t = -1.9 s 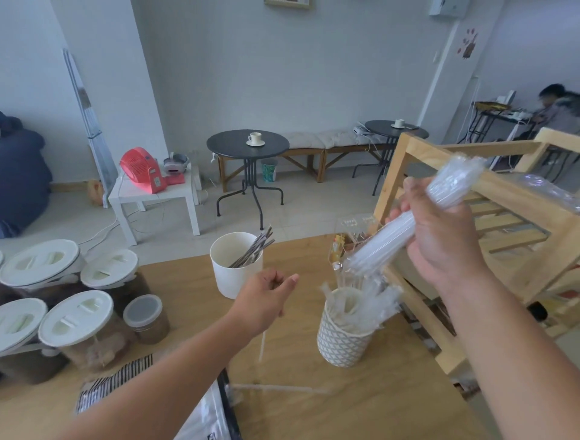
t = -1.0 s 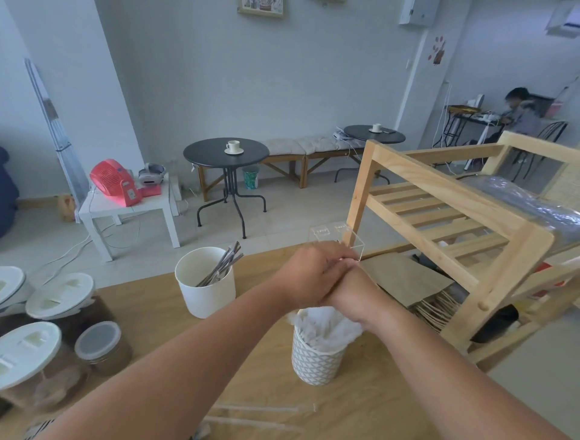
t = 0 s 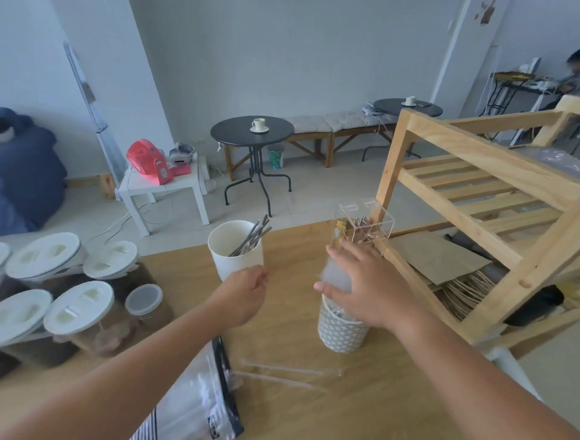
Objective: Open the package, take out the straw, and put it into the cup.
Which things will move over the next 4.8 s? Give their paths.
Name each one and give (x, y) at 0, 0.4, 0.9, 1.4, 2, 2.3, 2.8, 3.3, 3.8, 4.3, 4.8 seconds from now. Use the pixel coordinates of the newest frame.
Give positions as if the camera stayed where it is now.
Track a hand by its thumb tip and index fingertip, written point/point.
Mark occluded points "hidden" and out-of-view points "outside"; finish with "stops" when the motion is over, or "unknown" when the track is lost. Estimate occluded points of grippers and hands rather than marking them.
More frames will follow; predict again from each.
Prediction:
clear striped zip bag of white straws: (181, 399) (138, 423) (121, 431) (103, 439) outside (106, 435) (227, 383) stops
thick bundle of wrapped white straws: (337, 279) (326, 292) hidden hidden hidden hidden hidden hidden hidden hidden hidden
bundle of wrapped white straws: hidden hidden hidden hidden (175, 410) (199, 384) (292, 307) (274, 284) (339, 204) (369, 252) (337, 286)
left hand: (260, 280)/(269, 279) (197, 324)/(209, 314) (162, 360)/(175, 334) (167, 340)/(176, 341) (175, 335)/(183, 336) (178, 336)/(185, 338) (195, 318)/(199, 308) (296, 262)/(286, 271) (359, 169)/(351, 186) (392, 258)/(377, 254) (332, 294)/(320, 233)
right hand: (318, 280)/(328, 242) (299, 281)/(317, 256) (223, 383)/(219, 377) (203, 403)/(204, 386) (226, 400)/(223, 415) (241, 391)/(241, 394) (312, 336)/(319, 343) (285, 336)/(288, 341) (405, 292)/(400, 271) (381, 212)/(372, 186) (331, 256)/(331, 232)

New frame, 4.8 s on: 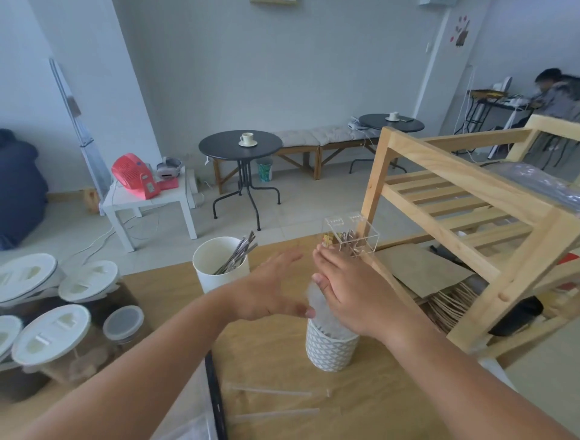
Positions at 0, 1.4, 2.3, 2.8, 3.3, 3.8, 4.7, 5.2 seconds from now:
clear striped zip bag of white straws: (190, 413) outside outside outside outside stops
bundle of wrapped white straws: hidden hidden outside (222, 394) (262, 392) (282, 402) (273, 363) (290, 317)
left hand: (316, 314)/(304, 251) (156, 366)/(167, 362) (175, 369)/(182, 369) (160, 372)/(166, 374) (193, 365)/(187, 361) (260, 402)/(264, 386) (260, 376)/(249, 371) (269, 359)/(271, 360)
right hand: (314, 274)/(315, 249) (189, 432)/(185, 422) outside (271, 380)/(271, 392) (306, 400)/(296, 387) (299, 420)/(298, 394) (277, 373)/(276, 368) (247, 333)/(262, 338)

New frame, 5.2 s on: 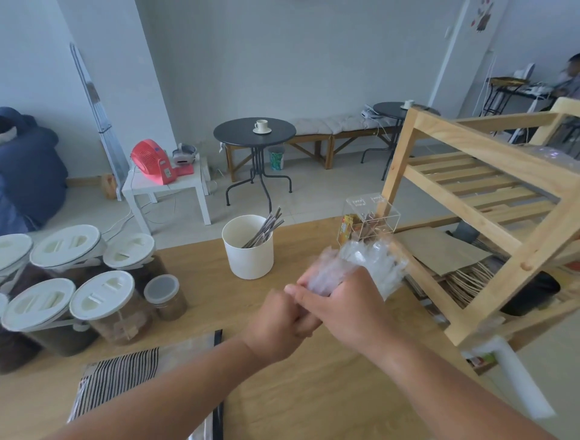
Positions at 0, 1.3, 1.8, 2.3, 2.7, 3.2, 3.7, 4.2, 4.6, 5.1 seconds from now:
clear striped zip bag of white straws: (145, 390) (145, 390) (145, 390) (145, 390) (145, 390) (141, 429) (158, 424) (236, 350) (262, 327) (258, 312)
bundle of wrapped white straws: (324, 279) (369, 276) (372, 291) (366, 294) hidden hidden hidden hidden hidden hidden
left hand: (303, 318)/(305, 320) (383, 223)/(391, 209) (349, 253)/(336, 236) (364, 268)/(365, 252) (282, 263)/(290, 251) (185, 349)/(215, 328) (212, 327)/(216, 332) (212, 314)/(201, 286) (218, 343)/(215, 333) (213, 326)/(225, 307)
right hand: (290, 287)/(302, 295) (350, 261)/(355, 227) (357, 238)/(347, 213) (352, 245)/(341, 223) (335, 274)/(334, 243) (301, 271)/(313, 244) (230, 379)/(254, 336) (286, 335)/(278, 326) (299, 321)/(289, 305) (307, 299)/(295, 280)

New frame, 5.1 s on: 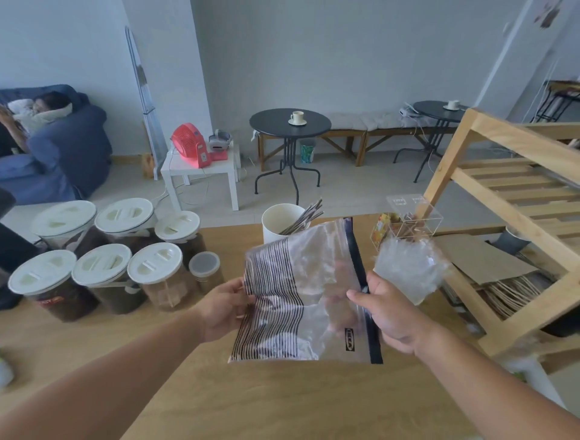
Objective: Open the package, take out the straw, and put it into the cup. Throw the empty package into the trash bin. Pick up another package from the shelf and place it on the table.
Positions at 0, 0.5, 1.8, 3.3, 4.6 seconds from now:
clear striped zip bag of white straws: (304, 295) (300, 326) outside outside hidden
left hand: (252, 304)/(262, 288) (249, 291)/(253, 300) (537, 417)/(545, 424) outside outside
right hand: (347, 289)/(336, 269) (362, 283)/(352, 314) outside outside outside

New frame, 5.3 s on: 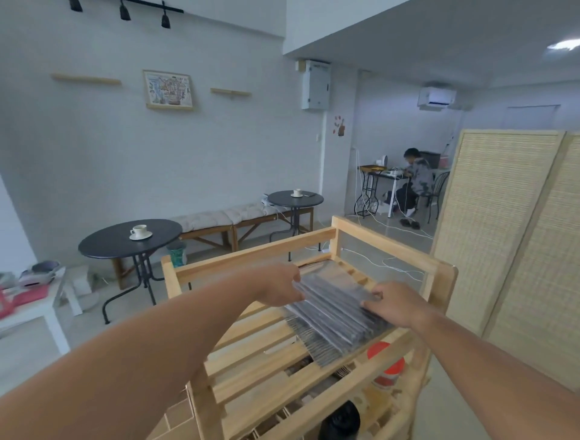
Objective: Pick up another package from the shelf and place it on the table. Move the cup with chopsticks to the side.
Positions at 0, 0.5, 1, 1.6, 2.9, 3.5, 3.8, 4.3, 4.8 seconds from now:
clear striped zip bag of dark chopsticks: (331, 310) (333, 307) (287, 209) outside outside stops
left hand: (304, 294)/(298, 276) (284, 287)/(277, 293) (215, 234)/(207, 262) outside outside outside outside outside outside
right hand: (361, 302)/(374, 312) (369, 299)/(372, 309) (327, 220)/(323, 221) outside outside outside outside outside outside

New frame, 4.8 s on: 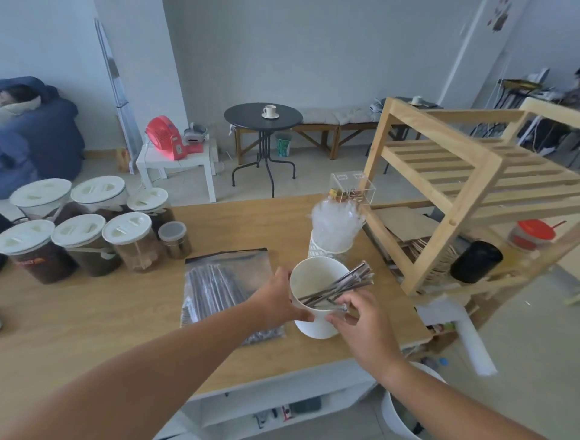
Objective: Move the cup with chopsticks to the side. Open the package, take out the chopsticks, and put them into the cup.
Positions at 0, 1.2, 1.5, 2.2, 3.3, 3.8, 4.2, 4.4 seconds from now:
clear striped zip bag of dark chopsticks: (228, 295) (228, 295) (236, 311) (216, 317) (193, 339) (193, 337) (193, 339) (189, 336)
bunch of wrapped dark chopsticks: hidden hidden hidden hidden hidden (199, 310) (225, 301) (243, 291)
left hand: (312, 319)/(296, 275) (233, 251)/(226, 231) (211, 258)/(217, 254) (218, 245)/(233, 248) (180, 290)/(201, 277) (176, 288)/(200, 286) (174, 298)/(189, 293) (214, 274)/(224, 262)
right hand: (327, 316)/(336, 306) (314, 220)/(311, 217) (254, 237)/(252, 236) (239, 273)/(242, 273) (222, 308)/(221, 295) (237, 306)/(229, 312) (251, 303)/(250, 296) (273, 287)/(270, 284)

